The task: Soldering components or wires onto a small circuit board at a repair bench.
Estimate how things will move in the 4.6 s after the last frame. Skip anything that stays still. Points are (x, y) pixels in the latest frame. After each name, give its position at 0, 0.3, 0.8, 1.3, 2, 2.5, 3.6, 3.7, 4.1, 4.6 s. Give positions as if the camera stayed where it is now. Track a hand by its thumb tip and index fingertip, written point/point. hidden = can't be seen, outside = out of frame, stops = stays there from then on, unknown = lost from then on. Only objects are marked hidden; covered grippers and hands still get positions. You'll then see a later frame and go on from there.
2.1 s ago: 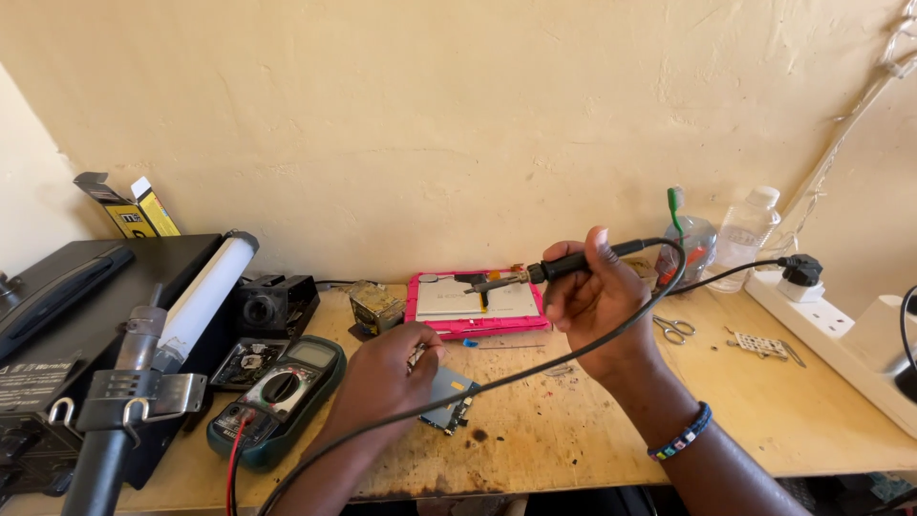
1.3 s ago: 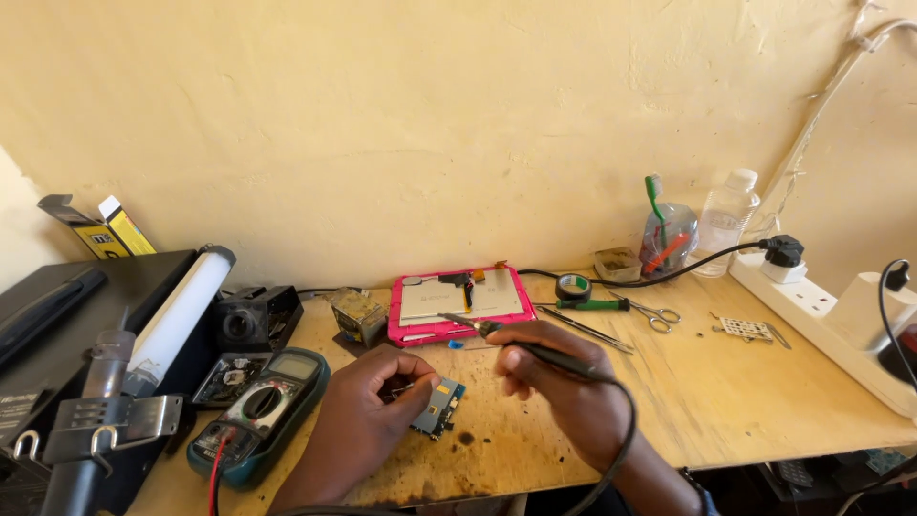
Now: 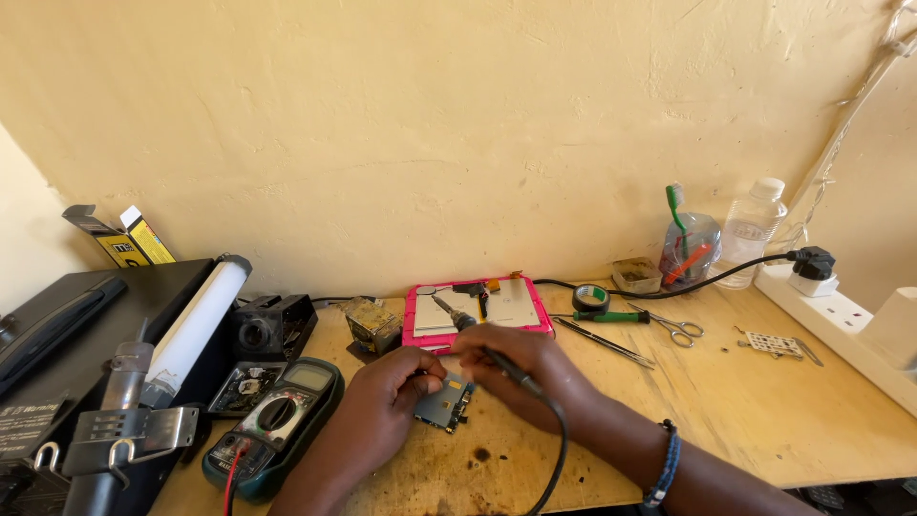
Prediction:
black soldering iron: (484, 344) (537, 287) (551, 341) (549, 398) (539, 392) (546, 389) (528, 404) (525, 406) (520, 411) (516, 413)
small blue circuit board: (441, 401) (446, 401) (448, 397) (447, 397) (433, 409) (430, 409) (422, 405) stops
left hand: (432, 376)/(444, 388) (446, 390)/(452, 396) (433, 398)/(447, 406) (434, 409)/(441, 418) (428, 388)/(426, 401) (400, 404)/(416, 381) (422, 402)/(424, 415) stops
right hand: (466, 368)/(453, 357) (557, 276)/(509, 266) (519, 345)/(517, 339) (521, 397)/(526, 396) (516, 389)/(523, 390) (519, 385)/(527, 386) (500, 405)/(508, 401) (500, 409)/(505, 404) (494, 413)/(499, 407) (493, 417)/(495, 409)

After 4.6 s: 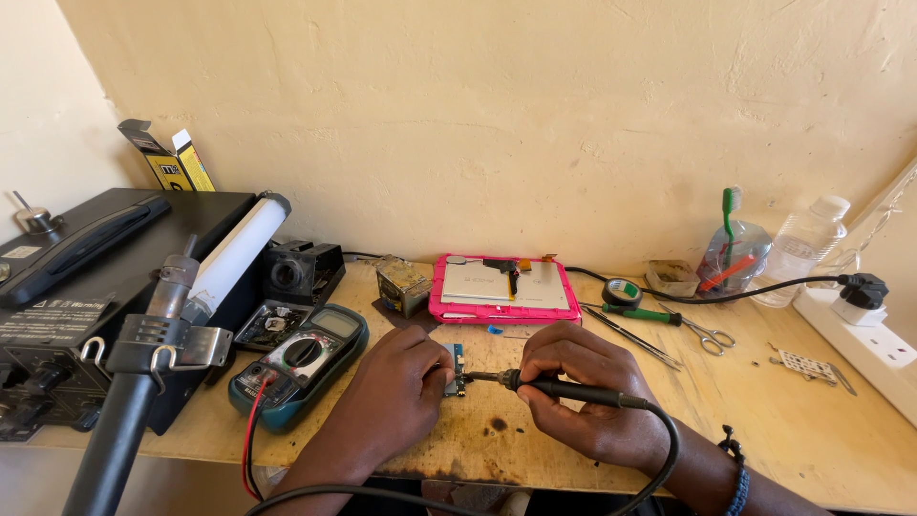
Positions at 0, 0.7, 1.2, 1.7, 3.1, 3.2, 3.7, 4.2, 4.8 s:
left hand: (444, 366)/(443, 381) (446, 366)/(447, 379) (444, 368)/(444, 381) (447, 367)/(447, 381) (446, 368)/(447, 379) (446, 368)/(448, 379) (446, 361)/(442, 369) (445, 363)/(442, 370) (445, 345)/(455, 345)
right hand: (521, 386)/(525, 378) (518, 393)/(519, 385) (520, 395)/(522, 387) (519, 394)/(520, 390) stops

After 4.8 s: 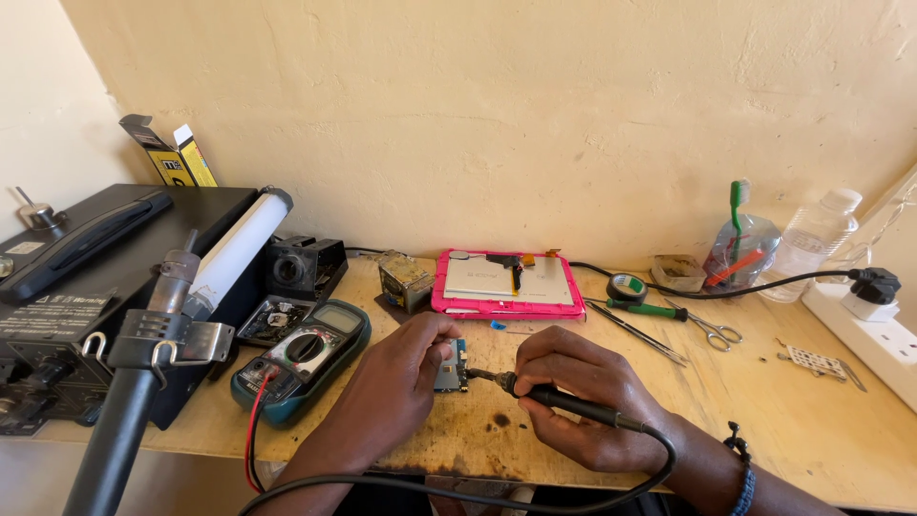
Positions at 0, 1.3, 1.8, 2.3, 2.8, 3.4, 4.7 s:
black soldering iron: (543, 394) (539, 399) (565, 373) (565, 342) (587, 293) (582, 311) (595, 310)
small blue circuit board: (443, 365) (443, 365) (442, 365) (438, 363) (446, 365) (472, 391) (489, 366)
left hand: (447, 341)/(457, 340) (445, 361)/(461, 338) (444, 356)/(461, 317) (406, 344)/(436, 313) (480, 402)/(454, 338) (475, 443)/(505, 382) (477, 364)/(478, 373)
right hand: (522, 396)/(520, 392) (522, 402)/(517, 400) (543, 371)/(543, 367) (538, 345)/(539, 328) (582, 290)/(570, 293) (574, 286)/(586, 318) (585, 283)/(597, 315)

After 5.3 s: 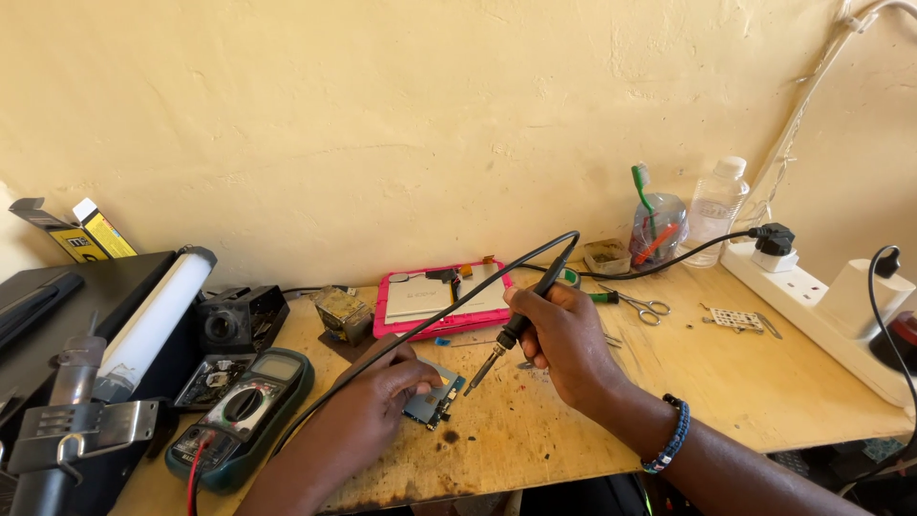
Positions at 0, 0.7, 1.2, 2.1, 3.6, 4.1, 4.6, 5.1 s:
black soldering iron: (521, 317) (522, 319) (524, 317) (515, 315) (518, 309) (512, 303) (486, 348) (467, 352)
small blue circuit board: (431, 393) (432, 393) (417, 379) (420, 380) (436, 378) (450, 382) (450, 382) (453, 389)
left hand: (415, 393)/(444, 394) (418, 388)/(444, 395) (407, 373)/(412, 388) (416, 374)/(430, 368) (415, 371)/(415, 389) (415, 407)/(429, 406) (426, 420)/(433, 422) (422, 407)/(430, 419)
right hand: (510, 291)/(524, 317) (512, 292)/(520, 315) (513, 292)/(523, 321) (503, 294)/(510, 316) (517, 296)/(512, 306) (512, 297)/(502, 300) (471, 355)/(465, 356) (469, 397)/(438, 360)

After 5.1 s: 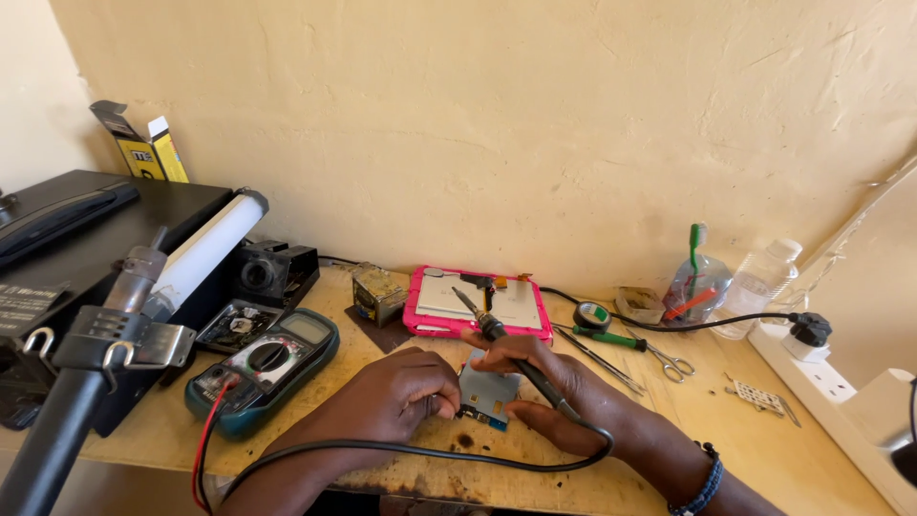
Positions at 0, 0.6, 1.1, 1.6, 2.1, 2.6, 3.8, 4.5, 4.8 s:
black soldering iron: (514, 357) (515, 345) (476, 348) (477, 355) (534, 318) (535, 337) (529, 374) (524, 383) (523, 385)
thin short wire: hidden (424, 380) (429, 379) (432, 390) (426, 399) stops
left hand: (448, 400)/(453, 414) (436, 385)/(428, 392) (446, 379)/(438, 387) (441, 396)/(440, 393) (433, 405)/(427, 410) (432, 408)/(412, 427) (435, 410)/(427, 425) stops
right hand: (508, 401)/(482, 357) (482, 377)/(487, 360) (455, 382)/(447, 363) (459, 385)/(449, 369) (529, 317)/(504, 298) (521, 351)/(528, 328) (515, 384)/(522, 370) (508, 389)/(514, 379) (510, 390)/(515, 384)

